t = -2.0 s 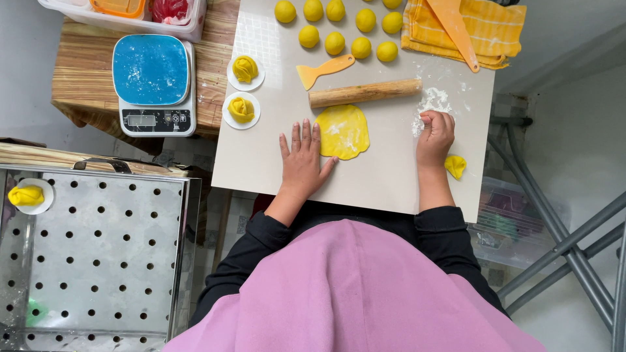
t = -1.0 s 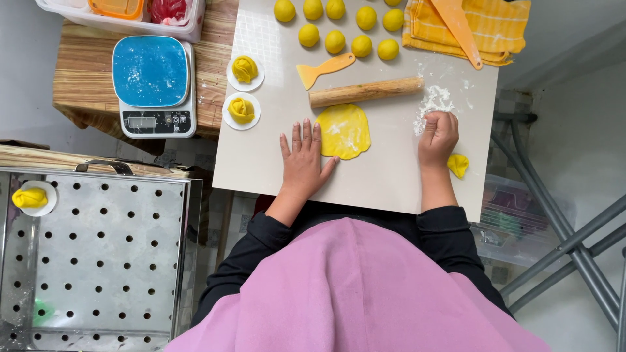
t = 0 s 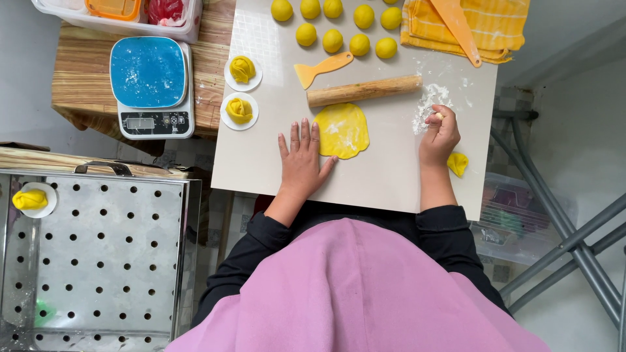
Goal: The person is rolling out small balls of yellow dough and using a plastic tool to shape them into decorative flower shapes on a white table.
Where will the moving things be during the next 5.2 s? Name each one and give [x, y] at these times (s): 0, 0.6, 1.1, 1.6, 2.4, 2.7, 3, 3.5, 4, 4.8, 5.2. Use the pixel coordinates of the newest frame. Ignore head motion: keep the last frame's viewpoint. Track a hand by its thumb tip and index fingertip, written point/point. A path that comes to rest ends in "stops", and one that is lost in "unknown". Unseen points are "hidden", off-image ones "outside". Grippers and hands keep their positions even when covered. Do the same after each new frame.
tiny piece of yellow dough: [439, 116] hidden hidden hidden hidden hidden [452, 115] [450, 115] hidden hidden hidden
right hand: [438, 114]/[435, 109] [440, 111]/[434, 108] [441, 111]/[442, 118] [443, 113]/[436, 112] [447, 113]/[439, 106] [445, 117]/[433, 136] [451, 113]/[452, 106] [448, 115]/[442, 114] [449, 113]/[442, 107] [445, 112]/[436, 112] [448, 112]/[444, 107]

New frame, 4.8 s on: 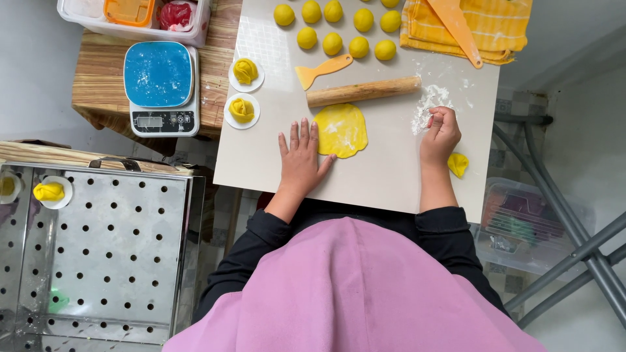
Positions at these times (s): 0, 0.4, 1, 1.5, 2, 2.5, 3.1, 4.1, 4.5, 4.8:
tiny piece of yellow dough: hidden hidden hidden hidden hidden [433, 110] [352, 130] hidden hidden [339, 132]
right hand: [442, 112]/[433, 112] [444, 111]/[440, 106] [441, 114]/[436, 105] [422, 115]/[425, 115] [428, 112]/[426, 110] [434, 112]/[433, 104] [346, 133]/[350, 127] [338, 133]/[339, 131] stops

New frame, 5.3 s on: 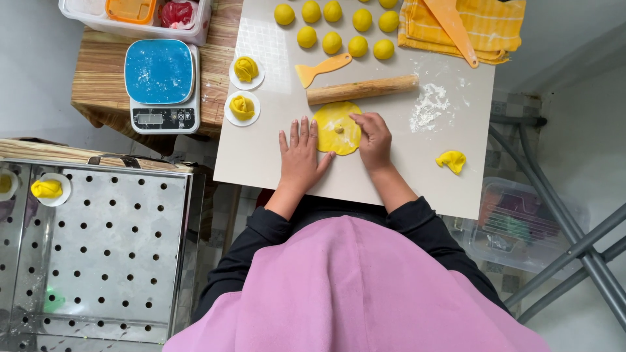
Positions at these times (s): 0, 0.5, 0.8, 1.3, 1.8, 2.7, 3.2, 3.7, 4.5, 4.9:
right hand: [360, 120]/[351, 117] [371, 111]/[364, 118] [364, 113]/[361, 120] [349, 119]/[352, 122] [343, 125]/[347, 125] stops

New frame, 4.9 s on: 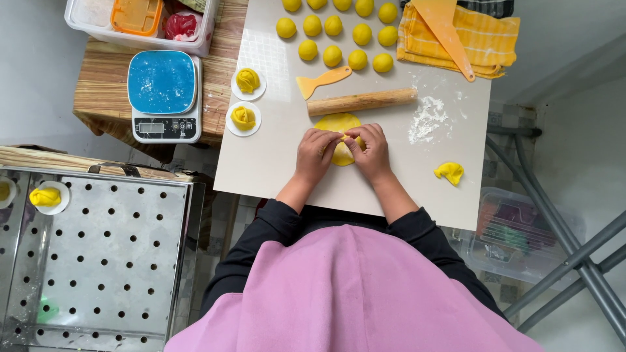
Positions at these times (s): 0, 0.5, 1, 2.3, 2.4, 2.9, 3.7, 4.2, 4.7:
left hand: [338, 139]/[341, 135] [343, 141]/[344, 133] [343, 143]/[342, 139] [342, 142]/[343, 131] [342, 142]/[343, 136] [337, 138]/[337, 133] [333, 140]/[334, 128] [324, 137]/[329, 126] [332, 142]/[334, 137]

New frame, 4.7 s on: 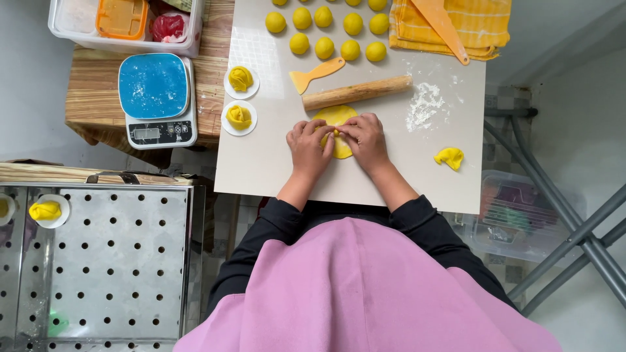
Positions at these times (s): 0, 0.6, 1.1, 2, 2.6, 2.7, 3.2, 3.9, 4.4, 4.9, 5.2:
small orange plastic scraper: [315, 73] [315, 73] [315, 73] [311, 81] [318, 77] [327, 75] [389, 99] [379, 100] [385, 105] [384, 109] [372, 122]
left hand: [331, 135]/[332, 131] [332, 136]/[331, 126] [332, 135]/[331, 127] [339, 140]/[338, 125] [351, 154]/[351, 131] [355, 161]/[354, 136] [364, 170]/[358, 138] [367, 170]/[363, 141] [368, 172]/[368, 141] [358, 156]/[348, 123] [336, 140]/[325, 114]
right hand: [340, 132]/[338, 130] [382, 127]/[366, 138] [368, 115]/[369, 125] [328, 80]/[322, 74] [318, 78]/[323, 71] [327, 80]/[336, 73] [389, 108]/[393, 105] [383, 109]/[398, 106] [389, 111]/[403, 112] [382, 111]/[382, 107] [367, 123]/[368, 121]

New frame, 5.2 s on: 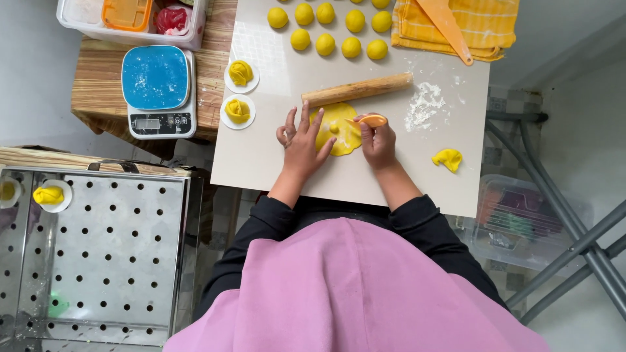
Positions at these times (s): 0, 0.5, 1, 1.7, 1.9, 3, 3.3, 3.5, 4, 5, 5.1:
small orange plastic scraper: [369, 121] [356, 124] [355, 126] [397, 136] [394, 120] [356, 107] [363, 104] [374, 100] [391, 97] [387, 83] [386, 85]
wooden rolling pin: [357, 90] [357, 90] [357, 90] [357, 90] [357, 90] [357, 90] [357, 90] [357, 90] [357, 90] [365, 69] [365, 68]
left hand: [333, 138]/[323, 111] [331, 137]/[333, 129] [334, 140]/[335, 128] [335, 142]/[332, 123] [337, 145]/[335, 124] [336, 143]/[335, 128] [335, 143]/[336, 128] [335, 143]/[335, 127] [335, 143]/[331, 121] stops
right hand: [364, 122]/[365, 119] [352, 128]/[355, 125] [350, 129]/[354, 127] [394, 133]/[396, 135] [385, 116]/[393, 117] [346, 112]/[354, 100] [354, 107]/[362, 93] [363, 102]/[373, 90] [380, 92]/[385, 95] [371, 86]/[383, 69] [370, 88]/[378, 82]

